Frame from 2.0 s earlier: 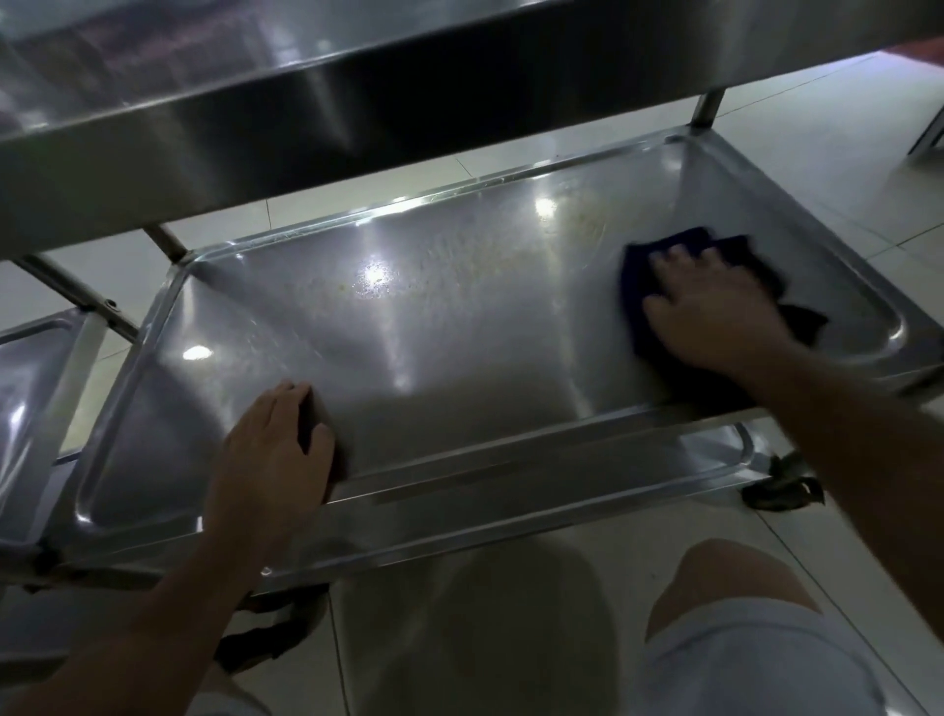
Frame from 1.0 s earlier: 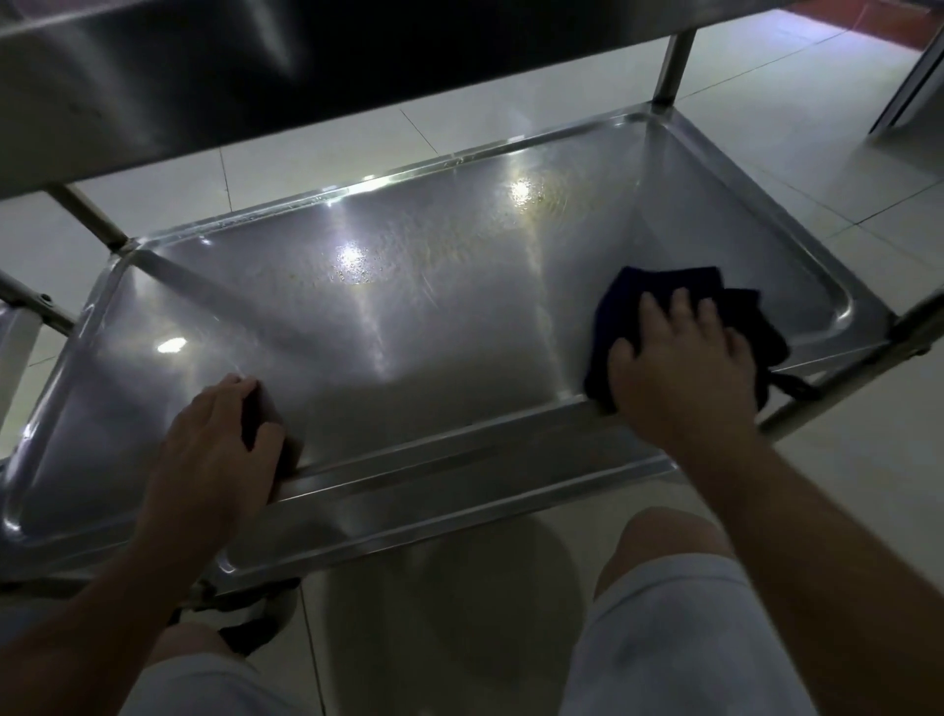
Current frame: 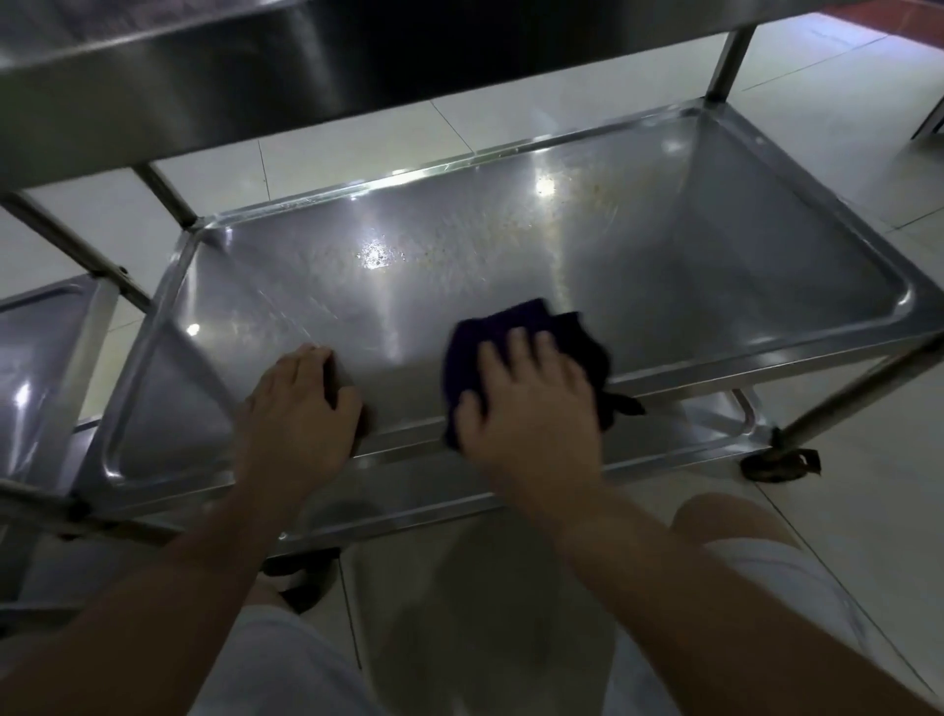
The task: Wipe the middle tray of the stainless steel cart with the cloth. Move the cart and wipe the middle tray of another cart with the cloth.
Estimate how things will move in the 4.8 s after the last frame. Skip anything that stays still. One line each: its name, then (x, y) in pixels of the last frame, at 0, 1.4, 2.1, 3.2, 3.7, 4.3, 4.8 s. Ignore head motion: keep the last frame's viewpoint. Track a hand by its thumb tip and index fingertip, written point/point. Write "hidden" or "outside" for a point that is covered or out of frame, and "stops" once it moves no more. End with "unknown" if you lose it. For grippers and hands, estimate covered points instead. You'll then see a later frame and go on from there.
dark purple cloth: (524, 366) (421, 393) hidden hidden hidden hidden hidden
left hand: (344, 386)/(325, 355) (322, 385)/(322, 357) outside/(90, 542) unknown
right hand: (475, 399)/(497, 354) (374, 422)/(401, 406) (293, 478)/outside unknown

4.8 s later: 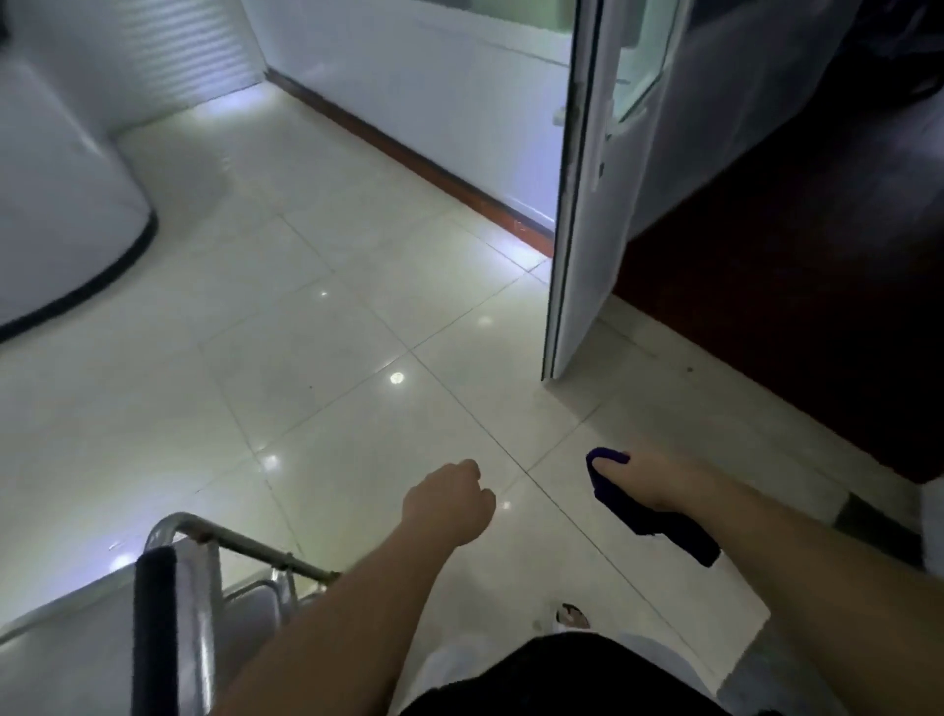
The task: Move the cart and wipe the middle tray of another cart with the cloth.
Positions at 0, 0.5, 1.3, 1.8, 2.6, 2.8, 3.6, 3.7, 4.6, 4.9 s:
dark purple cloth: (646, 509) (471, 333) (265, 244) (146, 310) outside outside (147, 540) (159, 558) (255, 607) (265, 682)
left hand: (484, 485)/(474, 470) (368, 383)/(357, 383) (199, 326)/(190, 339) (134, 404)/(130, 427) (76, 505)/(96, 515) (104, 471)/(124, 487) (225, 528)/(258, 532) (227, 544)/(262, 546) (249, 569)/(256, 559) (251, 570)/(244, 552)
right hand: (596, 460)/(626, 486) (426, 320)/(459, 333) (227, 253)/(258, 249) (113, 331)/(142, 322) outside outside (151, 559)/(158, 546) (158, 578)/(165, 566) (277, 580)/(290, 603) (281, 659)/(288, 697)

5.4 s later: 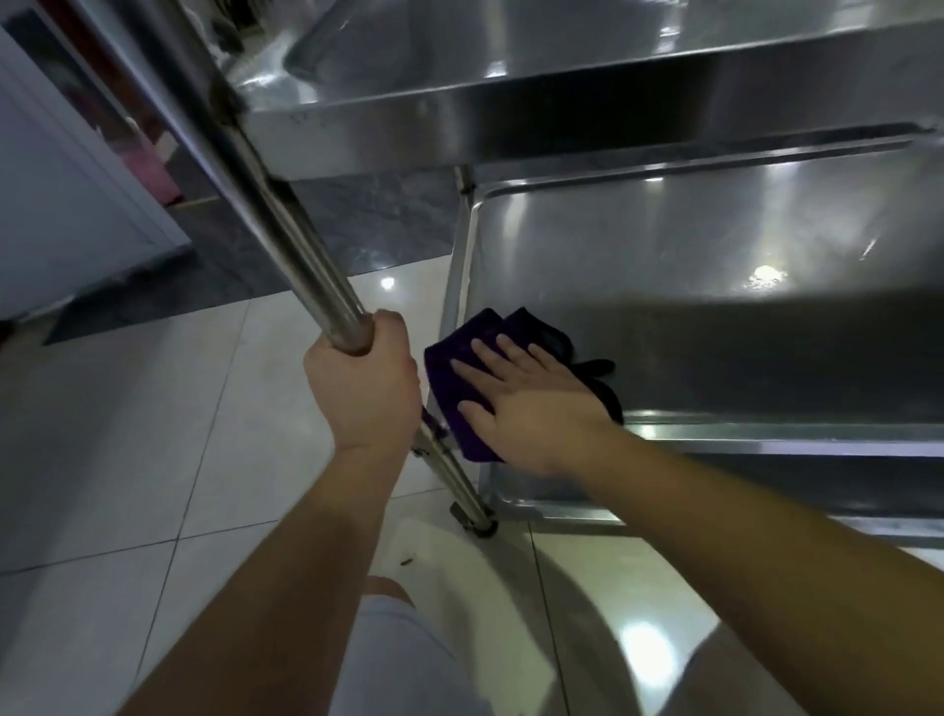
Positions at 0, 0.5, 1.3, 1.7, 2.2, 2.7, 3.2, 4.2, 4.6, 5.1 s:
dark purple cloth: (513, 378) (869, 335) (860, 277) (556, 302) (699, 370) (847, 361) (845, 362) outside (792, 297) (903, 309)
left hand: (392, 323)/(389, 354) (388, 331)/(381, 359) (387, 341)/(380, 358) (387, 340)/(384, 361) (386, 336)/(393, 355) (440, 469)/(410, 497) (700, 370)/(677, 342) (709, 373)/(663, 330) (700, 372)/(664, 332) (710, 372)/(664, 331)
right hand: (465, 398)/(456, 356) (801, 314)/(829, 284) (803, 264)/(828, 243) (508, 311)/(512, 285) (647, 380)/(638, 333) (785, 365)/(784, 318) (774, 364)/(773, 312) outside (762, 303)/(731, 267) unknown

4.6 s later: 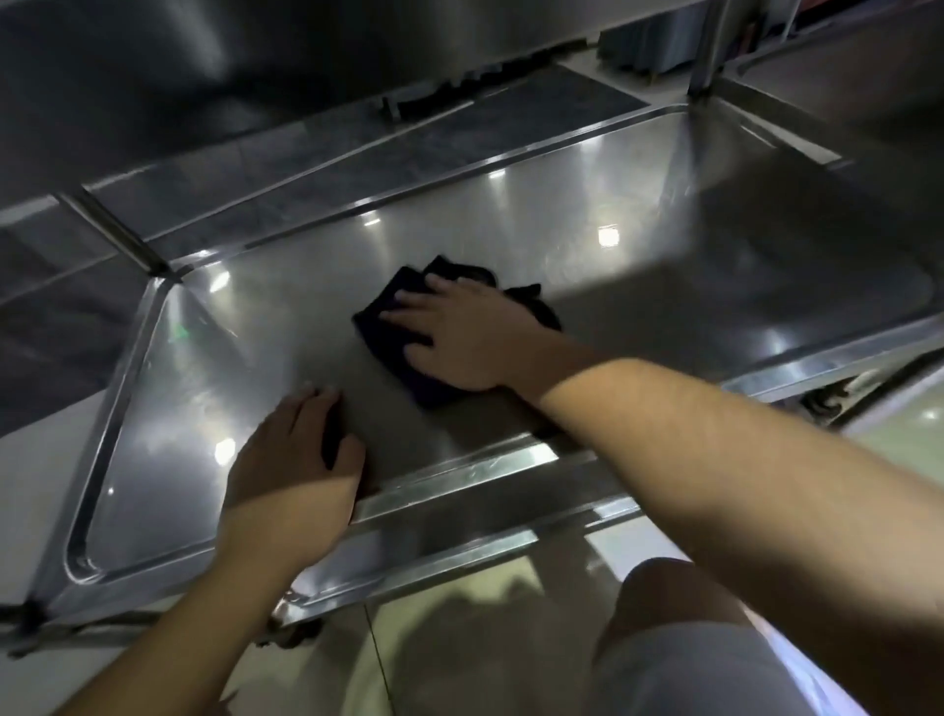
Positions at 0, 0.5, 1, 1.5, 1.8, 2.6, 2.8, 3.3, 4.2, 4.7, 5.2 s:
dark purple cloth: (447, 325) (535, 315) (632, 303) (801, 325) (525, 393) (509, 294) (558, 275) (821, 304) (433, 646) (456, 600) (392, 566)
left hand: (346, 439)/(333, 393) (350, 438)/(333, 392) (351, 443)/(336, 397) (347, 444)/(332, 401) (345, 444)/(332, 398) (347, 438)/(334, 391) (346, 437)/(334, 391) (343, 431)/(336, 390) (325, 431)/(340, 417) (339, 526)/(364, 510) (280, 637)/(298, 624)

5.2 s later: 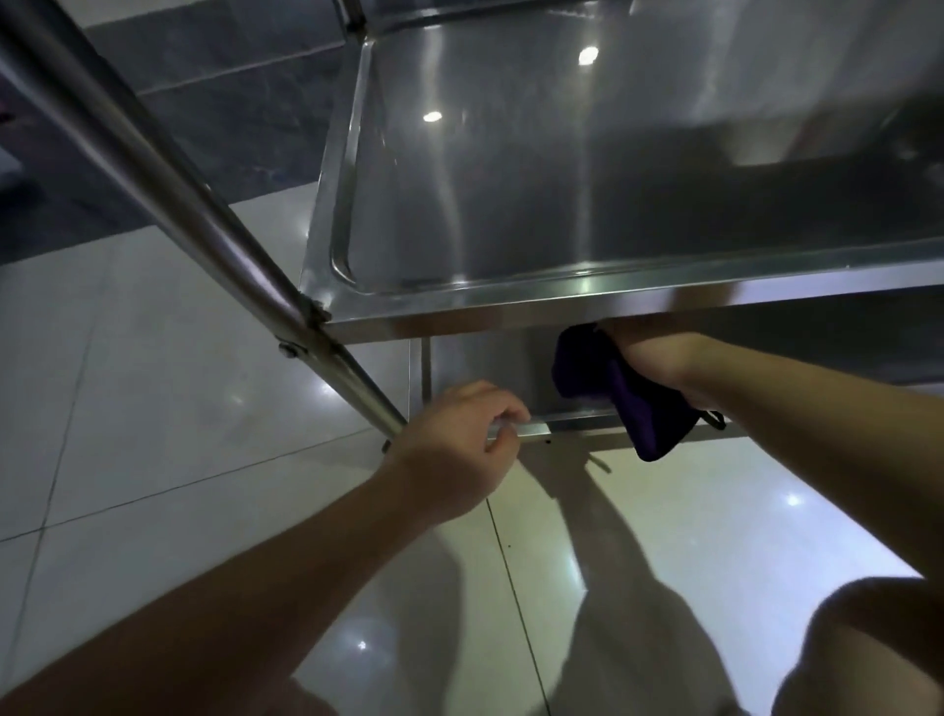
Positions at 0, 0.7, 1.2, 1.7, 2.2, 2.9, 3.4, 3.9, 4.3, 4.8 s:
dark purple cloth: (622, 387) (595, 391) (516, 398) (451, 430) (438, 330) (431, 325) (670, 347) (439, 381) (642, 388) (515, 364)
left hand: (510, 425)/(521, 419) (508, 444)/(509, 443) (428, 470)/(397, 482) (398, 378)/(396, 394) (390, 379)/(389, 398) (392, 380)/(391, 400) (385, 377)/(383, 380) (385, 381)/(382, 399) stops
right hand: (596, 345)/(605, 371) (584, 333)/(580, 365) (510, 364)/(515, 377) (431, 434)/(433, 427) (411, 339)/(407, 313) (398, 331)/(402, 305) (634, 338)/(657, 314) (408, 399)/(405, 365) (614, 394)/(610, 358) (478, 377)/(481, 342)

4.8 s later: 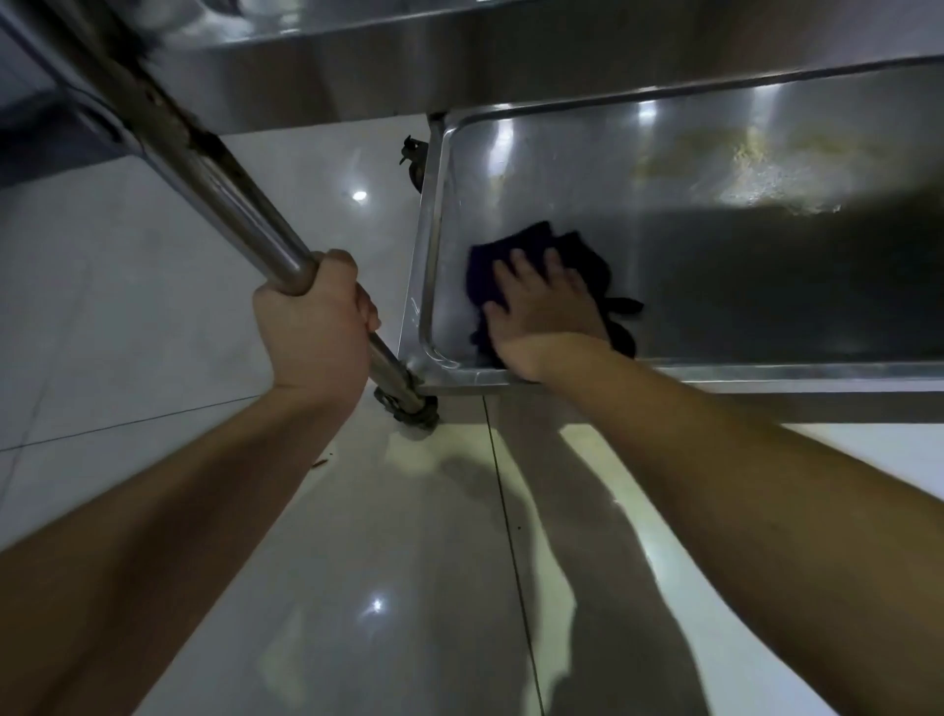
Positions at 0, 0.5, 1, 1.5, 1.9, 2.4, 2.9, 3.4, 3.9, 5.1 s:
dark purple cloth: (543, 289) (697, 255) (784, 273) (804, 306) (806, 300) outside (815, 269) outside (882, 296) (877, 335)
left hand: (348, 268)/(344, 292) (342, 273)/(353, 296) (426, 430)/(376, 414) (628, 359)/(624, 347) (687, 321)/(663, 278) (698, 324)/(653, 283) (693, 323)/(654, 285) (696, 326)/(659, 284) (697, 327)/(655, 285) (688, 328)/(654, 288)
right hand: (491, 301)/(501, 259) (652, 246)/(660, 213) (734, 271)/(738, 233) (749, 315)/(744, 263) (757, 315)/(750, 262) outside (775, 279)/(758, 237) outside (842, 322)/(807, 271) (848, 361)/(823, 322)

